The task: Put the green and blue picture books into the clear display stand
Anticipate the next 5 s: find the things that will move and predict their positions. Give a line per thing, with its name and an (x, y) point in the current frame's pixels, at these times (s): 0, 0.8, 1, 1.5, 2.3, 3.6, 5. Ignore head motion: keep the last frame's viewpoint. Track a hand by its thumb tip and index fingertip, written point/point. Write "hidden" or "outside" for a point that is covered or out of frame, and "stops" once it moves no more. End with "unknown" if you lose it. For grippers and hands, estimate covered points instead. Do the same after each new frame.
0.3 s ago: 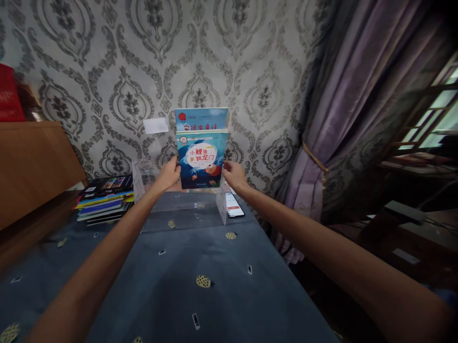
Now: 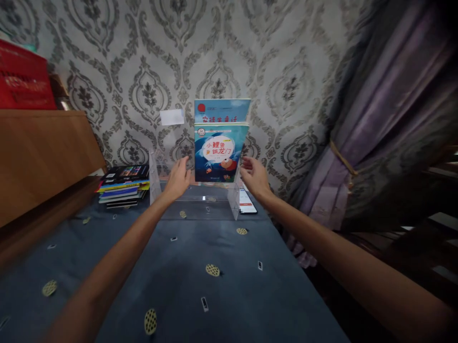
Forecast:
small black book with colorful cover: (127, 174) (124, 176) (122, 178) (116, 182) (114, 264) (210, 275) (209, 273)
left hand: (187, 170)/(189, 158) (148, 179)/(143, 171) (140, 188)/(136, 177) (113, 197)/(120, 192) (97, 297)/(119, 274) (185, 255)/(191, 259) (211, 244)/(219, 236)
right hand: (240, 169)/(238, 158) (202, 261)/(193, 263) (203, 258)/(196, 262) (202, 259)/(196, 261) (202, 262)/(194, 263) (192, 254)/(182, 239) (228, 240)/(217, 231)

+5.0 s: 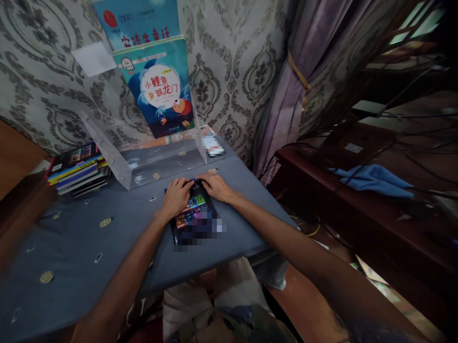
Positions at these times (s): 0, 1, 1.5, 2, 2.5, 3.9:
small black book with colorful cover: (192, 212) (189, 212) (192, 211) (190, 210) (190, 211) (188, 221)
left hand: (187, 190)/(194, 182) (193, 202)/(207, 196) (205, 230)/(226, 231) (164, 193)/(172, 189) (161, 196)/(171, 190) (149, 239)/(159, 228)
right hand: (202, 182)/(192, 179) (202, 181)/(193, 179) (201, 181)/(194, 180) (200, 185)/(193, 182) (172, 225)/(165, 218) (215, 243)/(208, 230)

